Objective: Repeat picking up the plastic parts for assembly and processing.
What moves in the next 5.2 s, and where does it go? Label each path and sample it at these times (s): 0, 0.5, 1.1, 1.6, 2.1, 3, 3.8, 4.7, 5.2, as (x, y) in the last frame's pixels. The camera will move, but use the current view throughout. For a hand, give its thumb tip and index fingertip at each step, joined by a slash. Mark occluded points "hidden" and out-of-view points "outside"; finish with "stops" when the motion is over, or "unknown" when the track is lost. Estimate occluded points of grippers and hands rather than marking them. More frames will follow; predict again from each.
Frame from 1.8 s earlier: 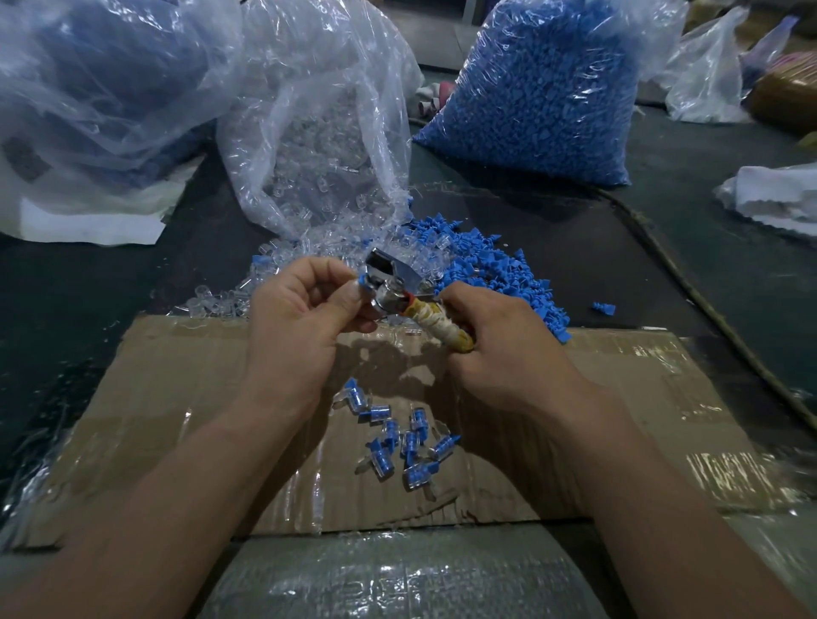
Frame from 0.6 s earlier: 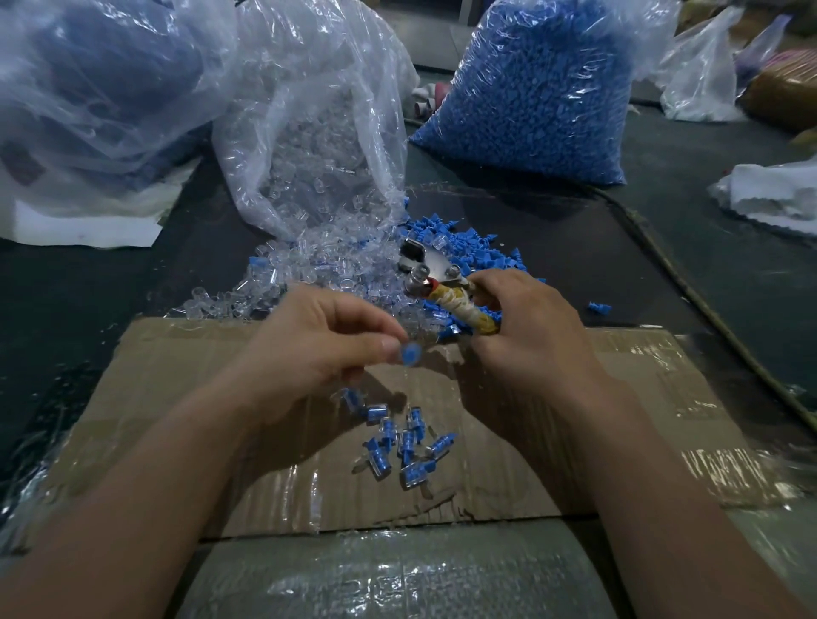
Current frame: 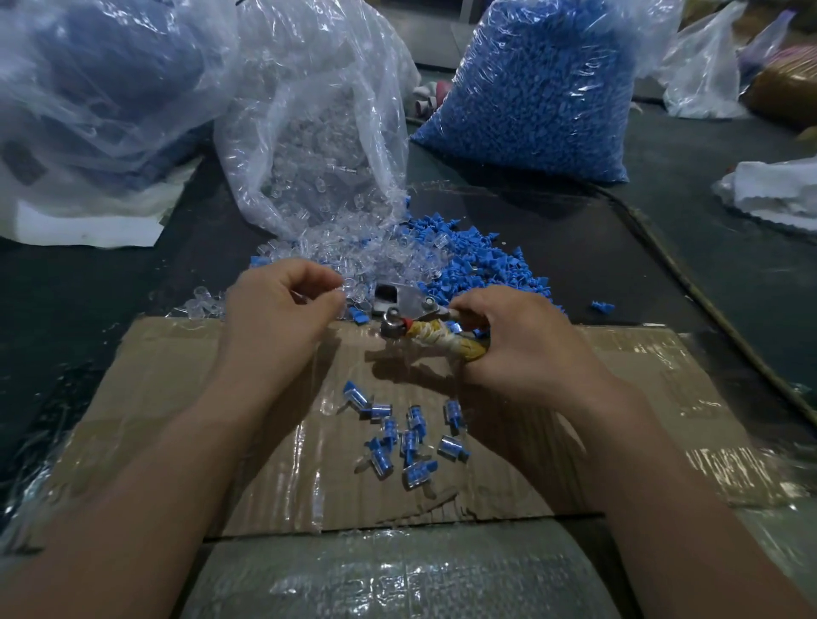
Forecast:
pliers with wrapped handles: (431, 329) (425, 372) (426, 387) stops
clear plastic sleeve: hidden hidden (352, 280) (369, 293) (385, 304) (395, 306) (395, 316) (402, 325) (385, 312)
blue plastic insert: hidden hidden hidden (479, 306) (411, 294) (404, 305) (402, 316) (408, 327) (389, 307)
left hand: (343, 291)/(348, 283) (346, 301)/(352, 303) (342, 283)/(358, 271) (371, 304)/(369, 293) (387, 308)/(382, 303) (399, 316)/(401, 309) (396, 328)/(395, 317) (401, 339)/(403, 331) (384, 318)/(381, 311)
right hand: (436, 351)/(438, 318) (410, 422)/(415, 347) (474, 286)/(476, 295) (472, 297)/(469, 293) (414, 300)/(421, 303) (394, 315)/(399, 294) (396, 324)/(393, 289) (406, 332)/(397, 303) (438, 374)/(429, 325)

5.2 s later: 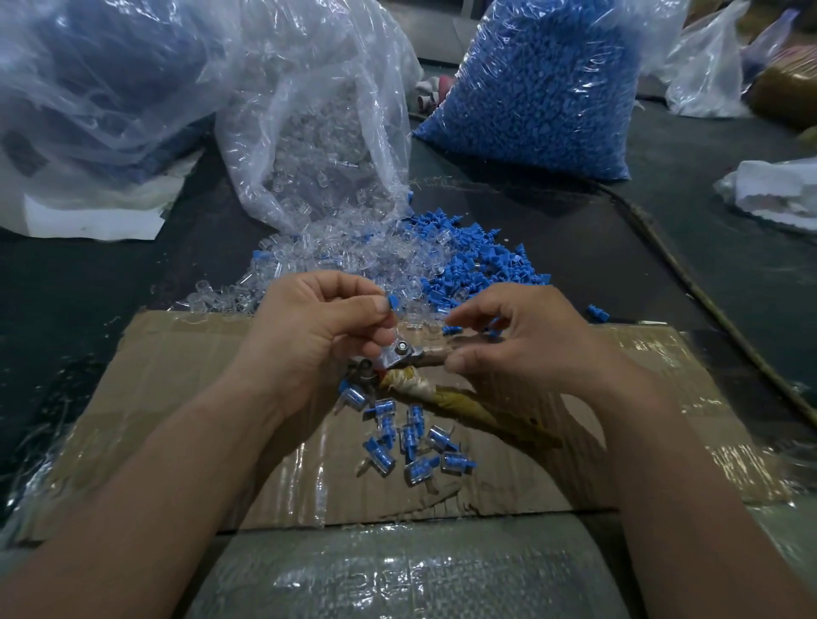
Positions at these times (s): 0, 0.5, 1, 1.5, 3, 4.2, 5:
pliers with wrapped handles: (431, 384) (435, 384) (433, 383) (424, 352) (427, 307) (438, 308) (427, 358)
clear plastic sleeve: (389, 308) (382, 300) (380, 298) (368, 287) (365, 280) (429, 436) (429, 436)
blue plastic insert: (393, 303) (385, 294) (383, 291) (370, 281) (363, 273) (431, 429) (431, 429)
left hand: (388, 314)/(385, 307) (382, 306)/(379, 299) (380, 302)/(375, 295) (369, 295)/(368, 285) (365, 280)/(365, 276) (435, 366)/(442, 366) (344, 302)/(345, 262)
right hand: (443, 370)/(433, 322) (448, 430)/(424, 334) (448, 416)/(413, 327) (434, 366)/(424, 345) (422, 334)/(430, 314) (436, 332)/(440, 282) (405, 399)/(418, 325)

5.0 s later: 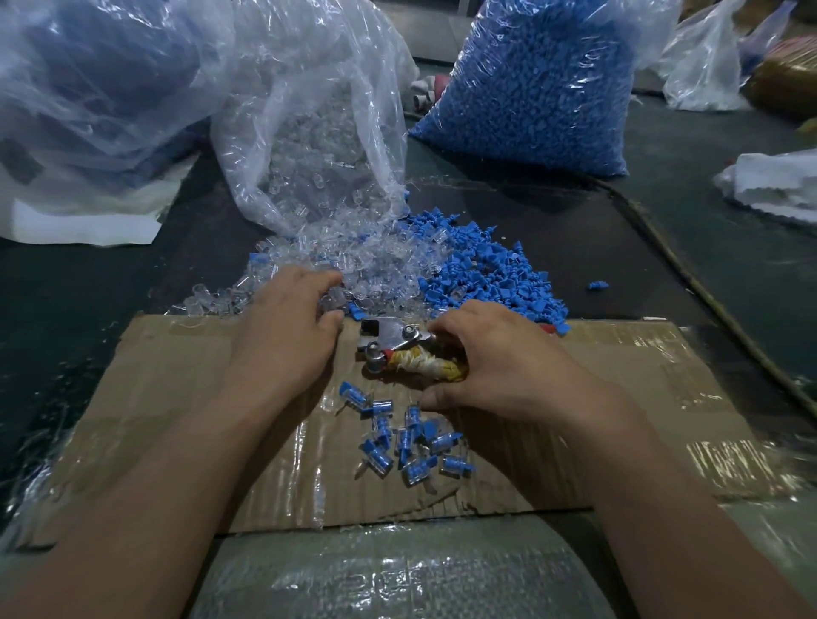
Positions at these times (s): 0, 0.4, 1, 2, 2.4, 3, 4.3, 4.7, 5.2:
pliers with wrapped handles: (425, 357) (423, 365) (434, 375) stops
clear plastic sleeve: hidden hidden hidden (345, 278) (357, 280) (368, 288) (372, 287) (370, 292) (387, 304)
blue plastic insert: hidden hidden hidden hidden hidden hidden (434, 316) (451, 277) (406, 301)
left hand: (341, 303)/(342, 263) (347, 302)/(343, 267) (349, 305)/(363, 259) (351, 290)/(355, 266) (355, 296)/(362, 273) (370, 303)/(378, 279) (371, 293)/(372, 280) (380, 312)/(375, 277) (395, 328)/(401, 296)
right hand: (402, 399)/(416, 325) (396, 405)/(415, 328) (434, 307)/(447, 298) (436, 320)/(450, 327) (438, 320)/(453, 335) (439, 313)/(438, 304) (435, 309)/(428, 302) (452, 281)/(435, 270) (410, 300)/(421, 297)

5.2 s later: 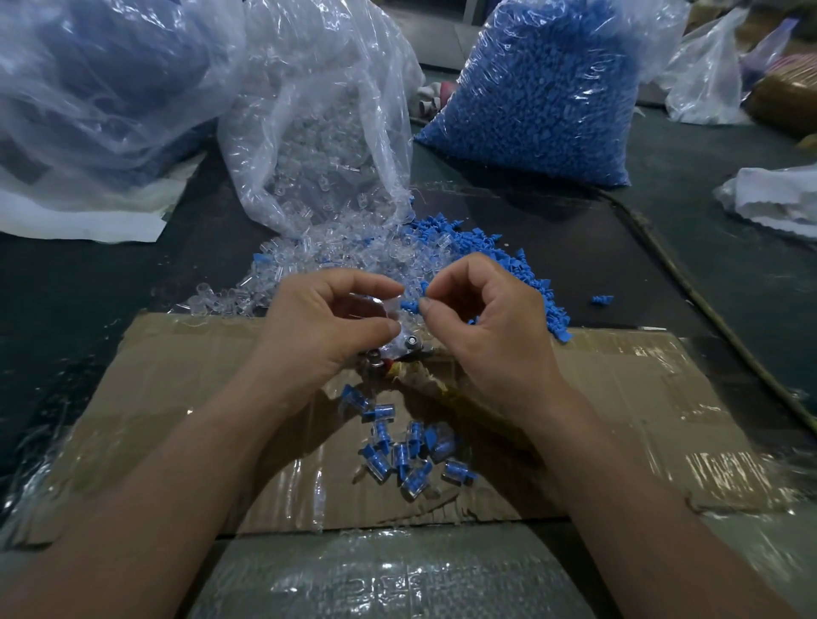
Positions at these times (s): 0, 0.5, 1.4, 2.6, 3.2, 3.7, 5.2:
pliers with wrapped handles: (429, 379) (429, 379) (429, 379) (429, 379) (438, 379) (429, 341) (434, 314)
clear plastic sleeve: (392, 308) (397, 306) (404, 304) (398, 316) (379, 297) (356, 281) (375, 289)
blue plastic insert: (411, 305) (408, 305) (409, 303) (404, 316) (381, 291) (358, 274) (373, 281)
left hand: (399, 332)/(406, 299) (406, 329)/(412, 311) (398, 323)/(407, 304) (400, 329)/(401, 320) (378, 305)/(376, 296) (358, 286)/(355, 278) (369, 291)/(371, 285)
right hand: (414, 304)/(426, 302) (404, 301)/(401, 284) (405, 318)/(400, 271) (401, 324)/(394, 289) (438, 430)/(427, 341) (437, 351)/(439, 333) (436, 341)/(437, 317)

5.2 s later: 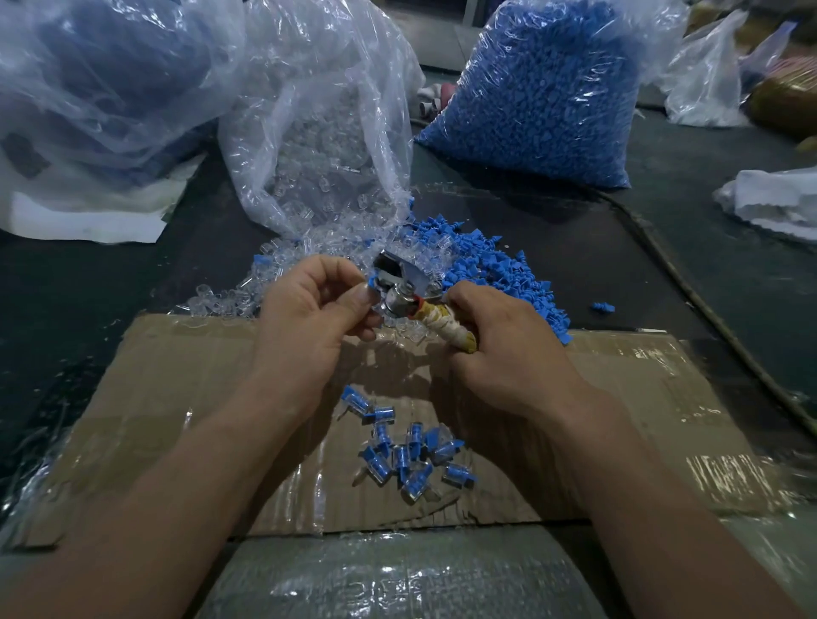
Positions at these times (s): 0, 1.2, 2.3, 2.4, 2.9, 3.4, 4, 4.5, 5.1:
pliers with wrapped handles: (434, 316) (447, 323) (436, 378) (438, 390) stops
clear plastic sleeve: (375, 291) (419, 422) hidden hidden hidden hidden hidden hidden hidden
blue plastic insert: (373, 283) (424, 420) hidden hidden hidden hidden hidden hidden hidden
clear plastic sleeve: hidden hidden (354, 293) (353, 289) (368, 306) (376, 306) (375, 292) (391, 304) (394, 314)
blue plastic insert: hidden hidden hidden hidden hidden hidden (468, 305) (440, 298) (411, 309)
left hand: (369, 293)/(372, 287) (435, 408)/(448, 394) (351, 287)/(360, 284) (350, 282)/(357, 271) (363, 313)/(366, 307) (373, 304)/(377, 311) (371, 294)/(373, 300) (390, 312)/(393, 309) (397, 320)/(399, 308)
right hand: (436, 343)/(438, 319) (434, 345)/(442, 293) (396, 387)/(412, 343) (416, 344)/(428, 339) (472, 304)/(470, 286) (465, 311)/(464, 302) (468, 299)/(462, 293) (440, 293)/(445, 294) (413, 300)/(419, 303)

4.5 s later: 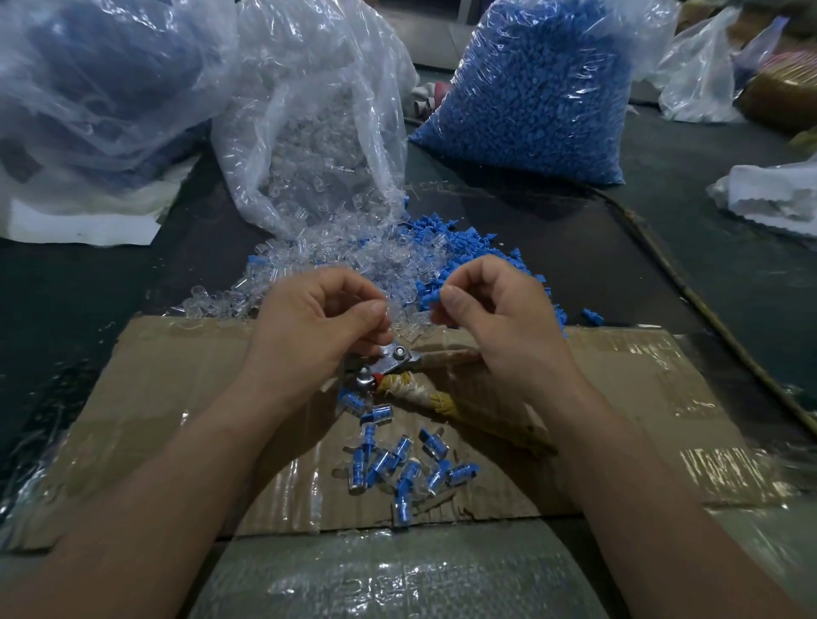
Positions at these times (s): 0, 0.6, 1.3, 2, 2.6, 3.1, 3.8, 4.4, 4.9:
pliers with wrapped handles: (434, 388) (434, 388) (434, 388) (434, 388) (434, 388) (427, 388) (414, 355) (444, 285) (426, 307)
clear plastic sleeve: (386, 303) (388, 312) (392, 309) (398, 317) (392, 320) (370, 299) (357, 288) (363, 287) (366, 283)
blue plastic insert: (434, 296) (404, 307) (400, 307) (406, 317) (395, 313) (373, 293) (360, 281) (364, 279) (363, 275)
left hand: (384, 311)/(387, 308) (391, 319)/(393, 307) (397, 319)/(401, 305) (393, 330)/(402, 318) (389, 325)/(390, 316) (370, 308)/(369, 293) (355, 291)/(356, 278) (359, 290)/(362, 279) (361, 284)/(363, 277)
right hand: (434, 291)/(438, 292) (407, 298)/(413, 301) (389, 315)/(387, 281) (399, 324)/(395, 289) (394, 334)/(391, 302) (443, 428)/(421, 339) (430, 368)/(423, 345) (433, 307)/(457, 303) (416, 328)/(436, 306)

